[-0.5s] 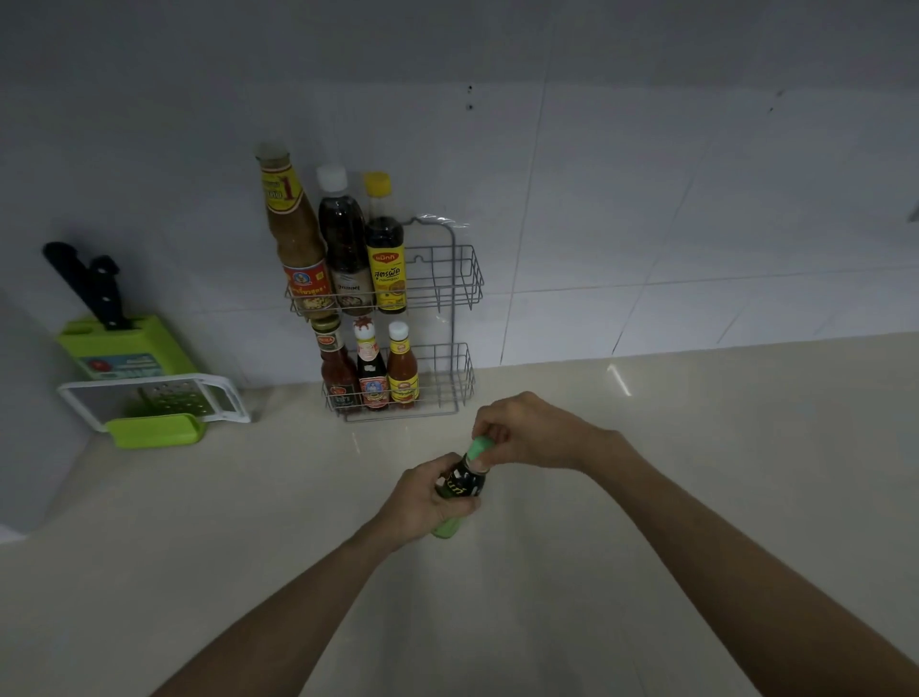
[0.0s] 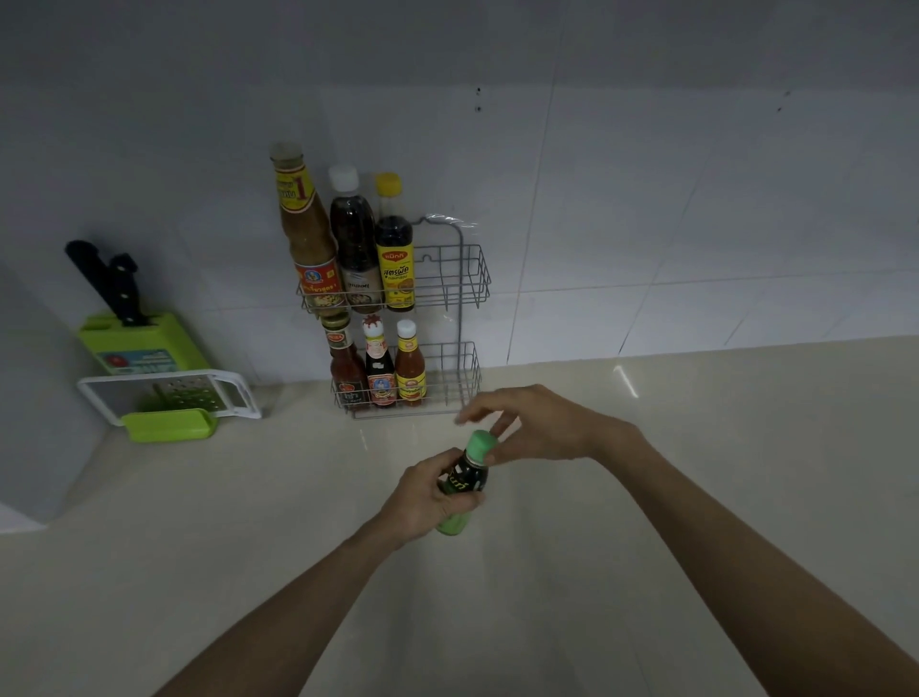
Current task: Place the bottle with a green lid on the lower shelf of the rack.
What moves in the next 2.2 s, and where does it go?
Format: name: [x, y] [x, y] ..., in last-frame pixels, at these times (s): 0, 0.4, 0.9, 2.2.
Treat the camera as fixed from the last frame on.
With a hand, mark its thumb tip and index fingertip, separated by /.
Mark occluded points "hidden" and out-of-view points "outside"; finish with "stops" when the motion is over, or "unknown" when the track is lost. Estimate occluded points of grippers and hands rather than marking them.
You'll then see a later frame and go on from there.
small dark bottle with green lid: [464, 481] [468, 487] [455, 491] [449, 357]
left hand: [486, 495]/[483, 464] [489, 498]/[487, 460] [478, 499]/[480, 482] [427, 410]/[402, 356]
right hand: [478, 459]/[461, 422] [468, 449]/[483, 435] [464, 455]/[471, 438] [430, 371]/[445, 344]

